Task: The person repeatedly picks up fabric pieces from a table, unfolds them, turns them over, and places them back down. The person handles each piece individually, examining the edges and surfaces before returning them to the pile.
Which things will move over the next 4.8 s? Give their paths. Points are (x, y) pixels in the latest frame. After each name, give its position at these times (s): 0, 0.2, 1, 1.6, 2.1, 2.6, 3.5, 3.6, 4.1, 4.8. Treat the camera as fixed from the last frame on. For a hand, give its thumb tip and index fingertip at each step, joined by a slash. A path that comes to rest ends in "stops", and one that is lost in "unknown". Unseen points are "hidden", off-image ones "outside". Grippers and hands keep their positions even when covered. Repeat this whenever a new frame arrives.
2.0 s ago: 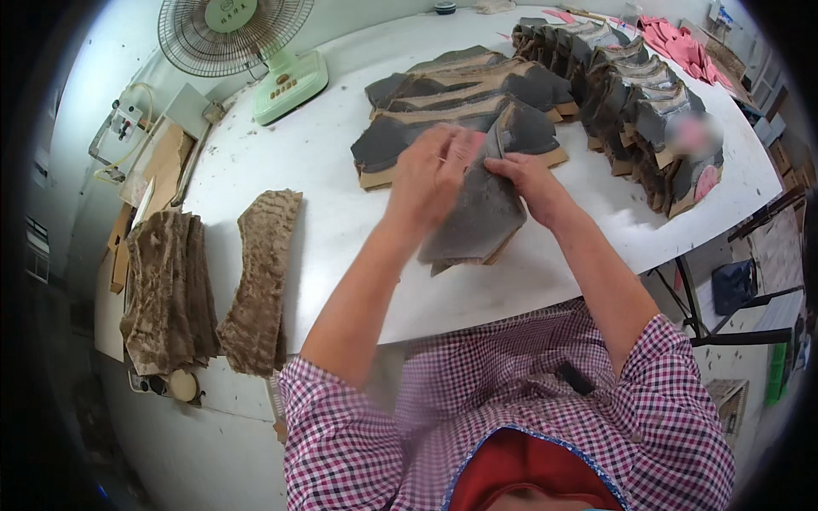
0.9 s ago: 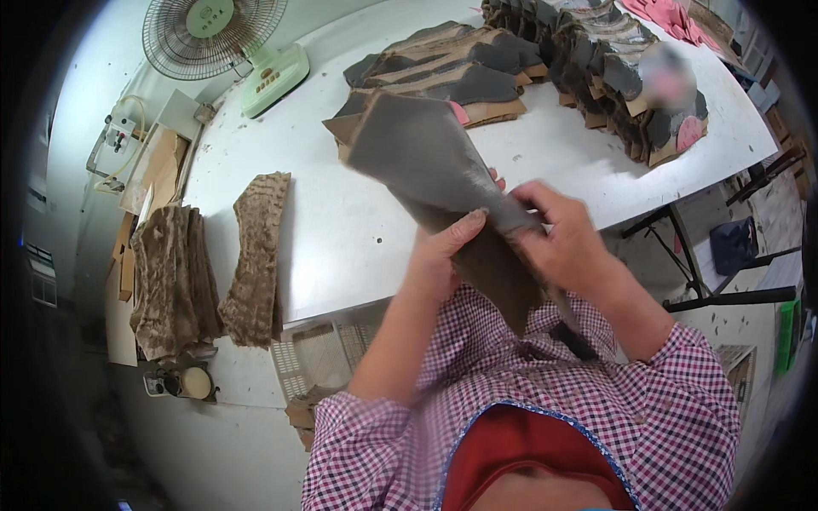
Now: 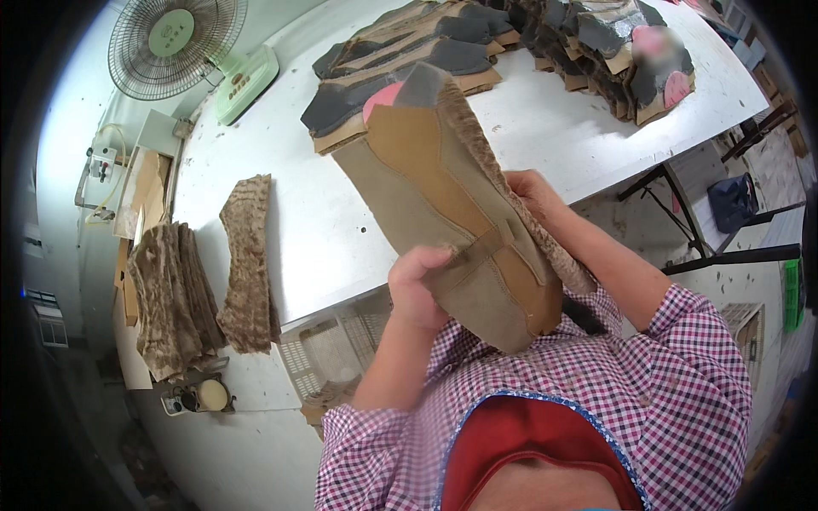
fur-lined brown boot upper: (458, 217) (452, 218) (442, 214) (435, 224) (437, 227) (451, 240) (413, 248) (414, 252) (422, 250) (437, 263)
left hand: (435, 253)/(462, 215) (426, 254)/(461, 223) (434, 271)/(469, 227) (396, 266)/(422, 210) (369, 226)/(400, 189) (384, 256)/(413, 212) (361, 275)/(390, 217) (361, 276)/(391, 218) (385, 270)/(408, 222) (417, 276)/(446, 235)
right hand: (483, 194)/(478, 194) (520, 168)/(524, 152) (517, 226)/(517, 211) (517, 216)/(521, 213) (509, 182)/(488, 175) (495, 166)/(480, 166) (492, 263)/(495, 239) (496, 264)/(498, 245) (490, 249)/(499, 232) (489, 252)/(501, 242)

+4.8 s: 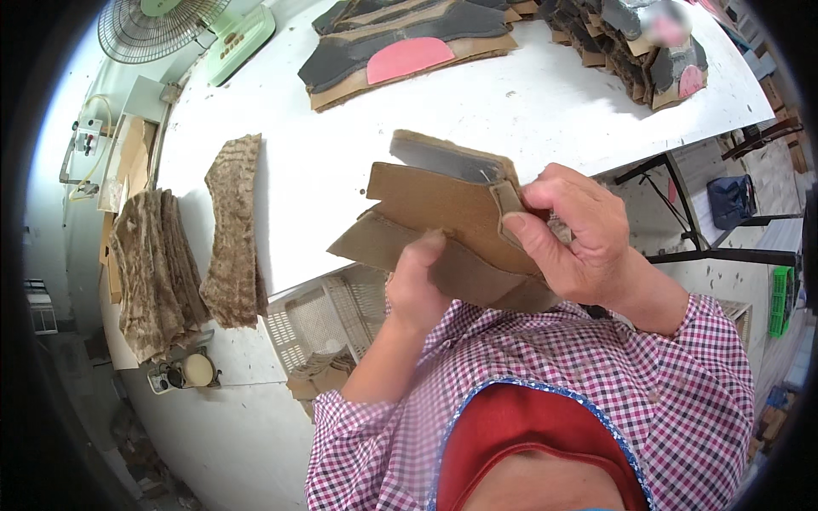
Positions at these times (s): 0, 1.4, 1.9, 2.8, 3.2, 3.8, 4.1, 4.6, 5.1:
fur-lined brown boot upper: (454, 227) (513, 170) (518, 166) (447, 196) (435, 182) (425, 186) (418, 170) (447, 170) (410, 154)
left hand: (429, 242)/(459, 198) (470, 213)/(476, 182) (476, 239)/(490, 207) (456, 287)/(462, 234) (479, 289)/(477, 217) (459, 260)/(454, 200) (457, 266)/(456, 212) (475, 244)/(463, 210) (484, 237)/(470, 214)
right hand: (515, 218)/(530, 208) (582, 67)/(560, 78) (580, 58)/(554, 59) (534, 149)/(508, 158) (487, 160)/(479, 175) (529, 207)/(532, 182) (531, 234)/(536, 214) (538, 248)/(546, 236) (526, 229)/(533, 219)

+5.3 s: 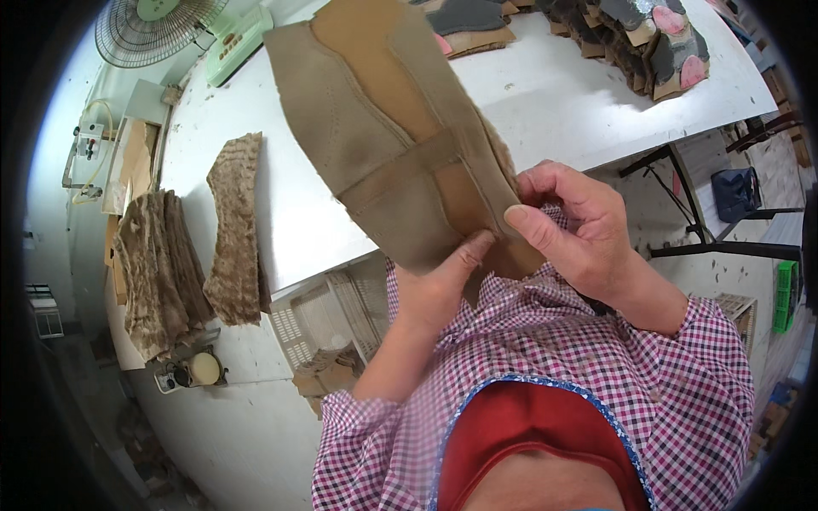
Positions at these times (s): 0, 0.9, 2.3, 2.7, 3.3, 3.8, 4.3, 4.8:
fur-lined brown boot upper: (406, 153) (410, 119) (489, 137) (442, 157) (462, 126) (461, 153) (467, 161) (471, 163)
left hand: (483, 235)/(471, 209) (506, 247)/(491, 217) (529, 278)/(519, 249) (500, 244)/(489, 220) (415, 184)/(408, 149) (435, 193)/(423, 171) (366, 175)/(366, 183) (367, 192)/(353, 179)
right hand: (518, 218)/(522, 210) (532, 198)/(528, 188) (610, 17)/(565, 49) (525, 189)/(531, 187) (527, 209)/(522, 198) (456, 153)/(448, 134) (463, 167)/(458, 150) (403, 186)/(394, 160)

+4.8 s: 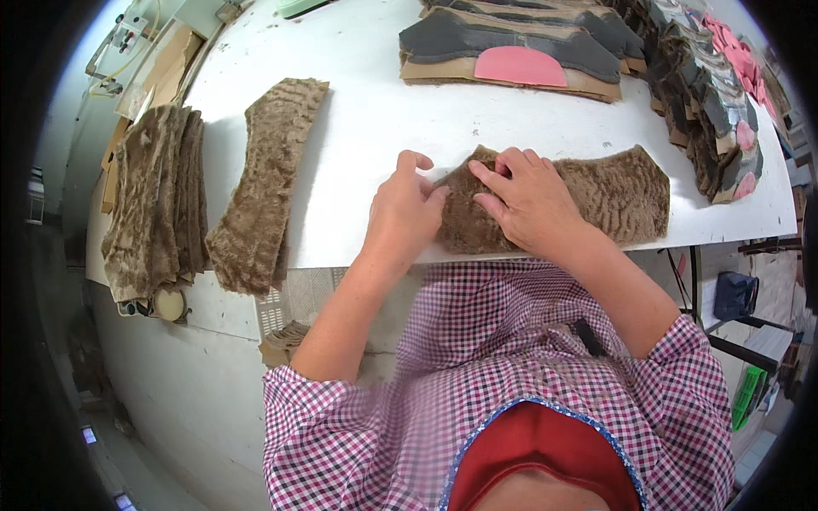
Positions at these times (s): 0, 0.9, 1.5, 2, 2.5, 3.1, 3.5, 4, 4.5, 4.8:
fur-lined brown boot upper: (550, 201) (570, 201) (564, 205) (589, 207) (496, 235) (257, 170) (254, 178) stops
fur-lined brown boot upper: (516, 57) (516, 57) (516, 57) (516, 57) (516, 57) (516, 57) (539, 53) (540, 142) (570, 156) (578, 176)
stack of gray and tan boot uppers: (527, 18) (527, 18) (527, 18) (527, 18) (527, 18) (527, 18) (539, 5) (556, 59) (576, 57) (576, 57)
left hand: (439, 191)/(427, 173) (533, 170)/(532, 153) (546, 206)/(542, 156) (568, 179)/(558, 165) (449, 189)/(439, 189) (254, 116)/(239, 107) (456, 32)/(445, 30) (432, 128)/(409, 110) (566, 232)/(583, 219) (543, 149)/(556, 133)
right hand: (485, 201)/(481, 170) (501, 235)/(505, 183) unknown

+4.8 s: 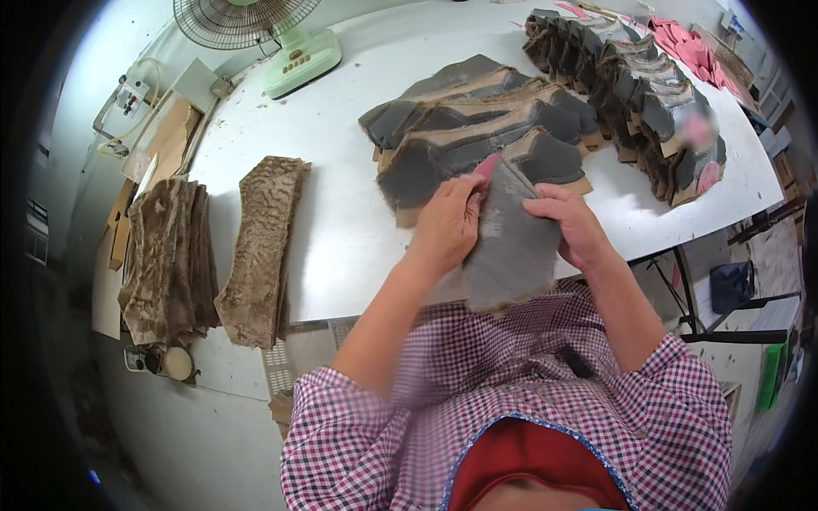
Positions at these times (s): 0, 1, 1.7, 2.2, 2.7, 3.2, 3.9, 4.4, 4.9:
fur-lined brown boot upper: (514, 217) (469, 262) (506, 252) (513, 268) (498, 252) (493, 256) (500, 275) (508, 292) (496, 298)
left hand: (479, 202)/(487, 187) (436, 246)/(468, 200) (456, 283)/(483, 252) (485, 294)/(509, 251) (486, 311)/(513, 262) (491, 320)/(514, 275) (440, 228)/(469, 208) (445, 278)/(481, 253) (453, 297)/(486, 257)
right hand: (527, 201)/(520, 207) (576, 272)/(559, 226) (579, 222)/(565, 223) (536, 235)/(530, 236) (566, 279)/(571, 263) (570, 288)/(570, 281) (561, 280)/(560, 276) (579, 209)/(532, 203) (505, 240)/(497, 241)

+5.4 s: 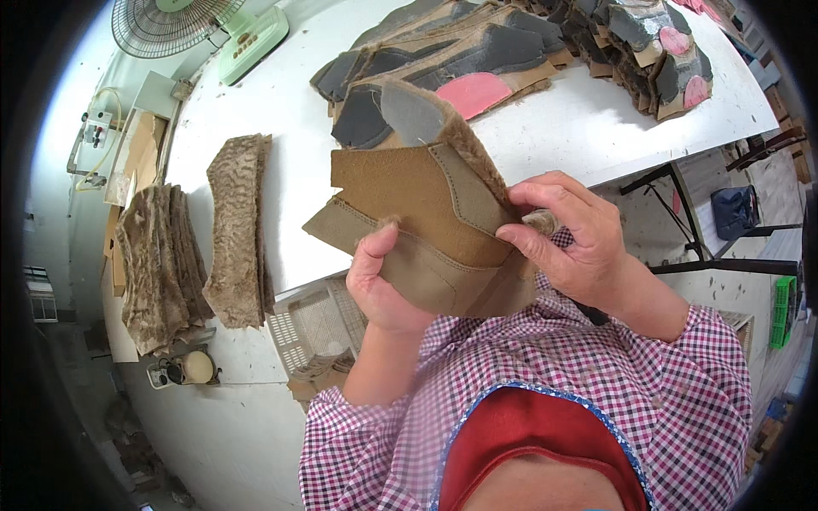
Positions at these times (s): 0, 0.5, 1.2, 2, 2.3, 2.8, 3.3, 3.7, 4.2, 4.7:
fur-lined brown boot upper: (428, 217) (430, 230) (446, 236) (469, 259) (464, 226) (521, 188) (446, 180) (442, 194) (418, 200) (403, 181)
left hand: (376, 235)/(402, 181) (387, 251)/(404, 190) (423, 249)/(442, 204) (402, 246)/(438, 224) (435, 231)/(430, 223) (513, 296)/(516, 258) (456, 277)/(456, 228) (475, 293)/(476, 225) (438, 265)/(434, 204) (448, 278)/(445, 212)
right hand: (508, 233)/(515, 198) (512, 251)/(519, 232) (509, 239)/(523, 227) (487, 224)/(506, 224) (521, 144)/(541, 175) (561, 62)/(552, 88) (525, 177)/(486, 183) (510, 158)/(500, 159) (551, 155)/(548, 132) (530, 247)/(536, 226)

